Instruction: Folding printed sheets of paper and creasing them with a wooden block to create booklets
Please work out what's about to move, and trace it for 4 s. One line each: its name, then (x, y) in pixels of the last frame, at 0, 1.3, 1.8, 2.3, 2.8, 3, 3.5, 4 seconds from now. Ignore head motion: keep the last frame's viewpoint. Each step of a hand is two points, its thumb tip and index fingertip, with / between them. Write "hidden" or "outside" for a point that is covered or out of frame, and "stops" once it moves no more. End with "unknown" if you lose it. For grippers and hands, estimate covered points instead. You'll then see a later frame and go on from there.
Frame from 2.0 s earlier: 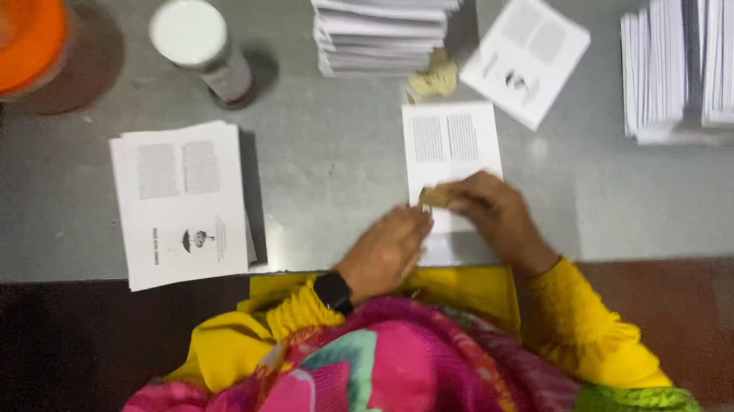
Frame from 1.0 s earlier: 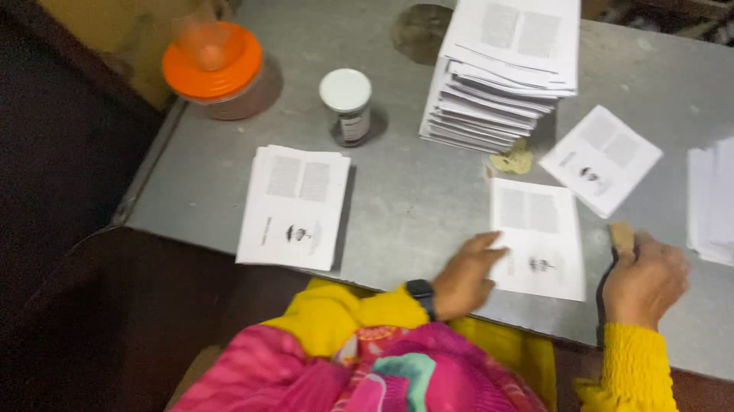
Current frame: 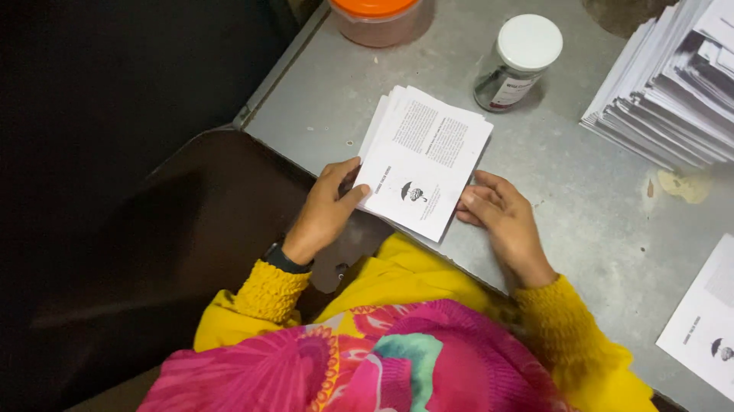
folded printed sheet: (422, 164) (620, 253) (620, 273) (637, 281) (608, 258) (589, 246) (564, 228) (573, 250)
left hand: (364, 187)/(357, 161) (548, 265)/(553, 225) (576, 331)/(595, 288) (580, 307)/(577, 301) (531, 274)/(523, 258) (534, 255)/(509, 204) (495, 255)/(506, 224) (489, 260)/(506, 225)
right hand: (466, 198)/(474, 176) (658, 303)/(691, 288) (662, 312)/(688, 299) (708, 327)/(710, 308) (555, 291)/(583, 249) (531, 293)/(545, 251) (562, 224)/(569, 193) (565, 278)/(555, 244)

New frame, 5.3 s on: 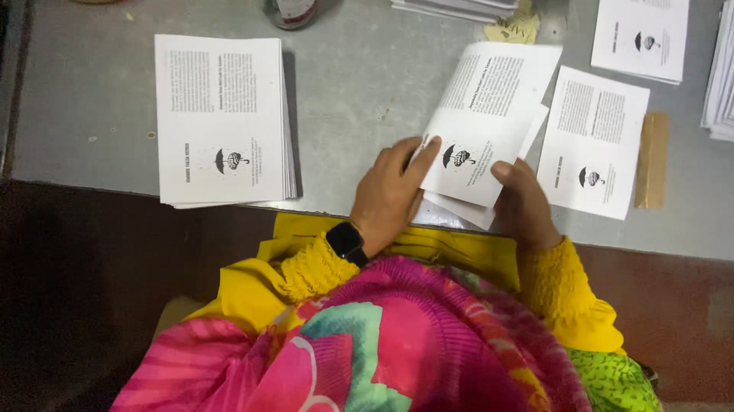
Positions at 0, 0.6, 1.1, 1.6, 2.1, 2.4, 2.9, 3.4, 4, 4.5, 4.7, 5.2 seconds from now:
folded printed sheet: (487, 128) (479, 149) (476, 145) (474, 145) (470, 146) (470, 146) (466, 148) (476, 158) stops
left hand: (421, 183)/(438, 143) (451, 230)/(455, 192) (439, 218)/(437, 169) (436, 222)/(426, 159) (434, 224)/(427, 168) (436, 224)/(427, 170) (429, 211)/(428, 173) (443, 220)/(439, 179) (441, 217)/(446, 185) (462, 225)/(445, 189) (461, 224)/(460, 181) (456, 224)/(460, 181)
right hand: (497, 166)/(470, 148) (488, 150)/(502, 130) (483, 149)/(500, 133) (486, 150)/(503, 138) (486, 153)/(503, 143) (486, 153)/(502, 141) (482, 157)/(511, 127) (497, 215)/(528, 172) (498, 217)/(516, 196) (498, 218)/(506, 200) stops

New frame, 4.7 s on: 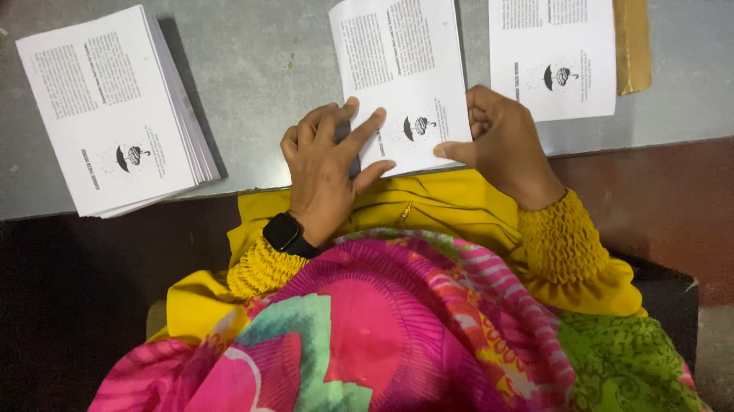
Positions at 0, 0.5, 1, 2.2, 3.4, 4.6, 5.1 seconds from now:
folded printed sheet: (401, 85) (402, 86) (402, 84) (400, 77) (396, 75) (393, 81) (396, 67)
left hand: (394, 164)/(380, 115) (391, 166)/(381, 115) (391, 166)/(381, 115) (375, 165)/(373, 127) (382, 164)/(374, 118) (372, 175)/(367, 124) (367, 157)/(363, 106)
right hand: (447, 151)/(453, 124) (444, 150)/(449, 126) (442, 152)/(448, 127) (431, 155)/(448, 120) (406, 134)/(420, 97) (407, 137)/(423, 103) (432, 116)/(451, 89)

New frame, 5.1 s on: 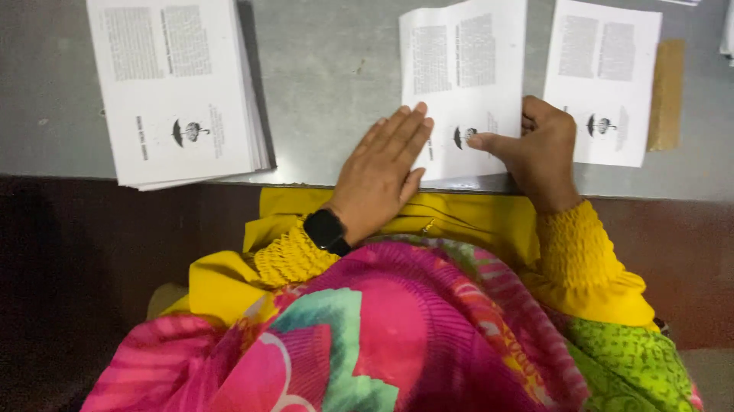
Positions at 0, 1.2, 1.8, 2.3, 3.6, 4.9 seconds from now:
left hand: (421, 170)/(430, 122) (413, 181)/(449, 163) (442, 166)/(459, 142) (434, 170)/(471, 140) (432, 197)/(440, 177) (397, 153)/(403, 147)
right hand: (481, 142)/(503, 120) (470, 148)/(485, 116) (471, 147)/(487, 115) (470, 147)/(486, 118) (426, 159)/(403, 125) (426, 115)/(389, 108)

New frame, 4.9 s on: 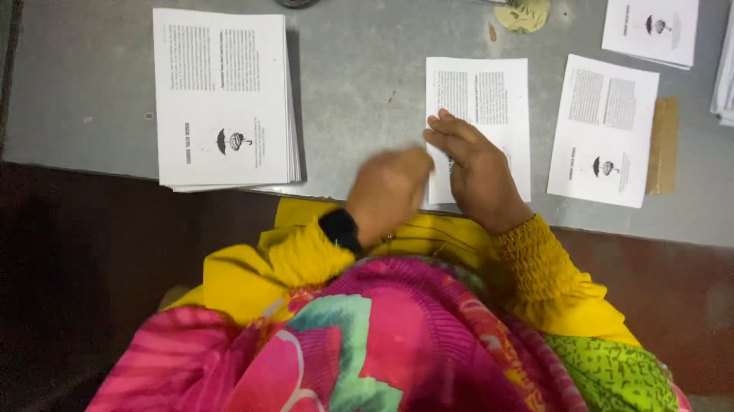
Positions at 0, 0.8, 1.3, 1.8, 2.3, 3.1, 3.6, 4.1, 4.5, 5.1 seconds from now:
wooden block: (663, 145) (663, 145) (663, 145) (669, 131) (476, 157) (455, 48) (454, 184) (522, 265) (591, 233) hidden
folded printed sheet: (478, 130) (486, 129) (486, 121) (492, 128) (488, 122) (467, 121) (487, 132) (488, 192) (553, 149) (597, 125)
left hand: (422, 176)/(427, 171) (410, 119)/(441, 102) (445, 134)/(440, 97) (445, 177)/(449, 139) (438, 214)/(447, 197) (414, 162)/(426, 161) (415, 105)/(451, 75) (451, 205)/(447, 139) (414, 204)/(429, 153) (278, 187)/(266, 145)
right hand: (454, 144)/(421, 135) (480, 142)/(438, 133) (467, 202)/(433, 196) (657, 135)/(695, 125) (469, 164)/(480, 149) (453, 57)/(452, 32) (467, 186)/(456, 187) (520, 235)/(488, 264) (581, 226)/(586, 219) unknown

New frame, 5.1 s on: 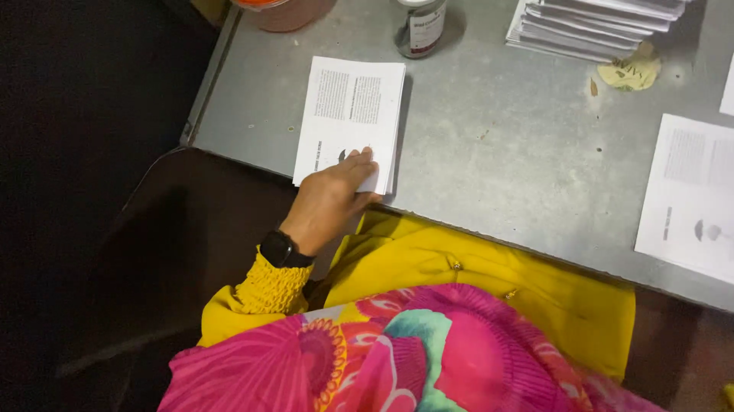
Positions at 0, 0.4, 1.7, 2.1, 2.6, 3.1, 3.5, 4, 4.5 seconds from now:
folded printed sheet: (349, 125) (349, 125) (537, 180) stops
left hand: (378, 199)/(376, 165) (361, 172)/(360, 166) (505, 235)/(513, 218) (512, 248)/(519, 204) (503, 248)/(509, 196) (502, 249)/(507, 196) (489, 224)/(505, 195) (482, 218)/(504, 196) (492, 250)/(507, 198)

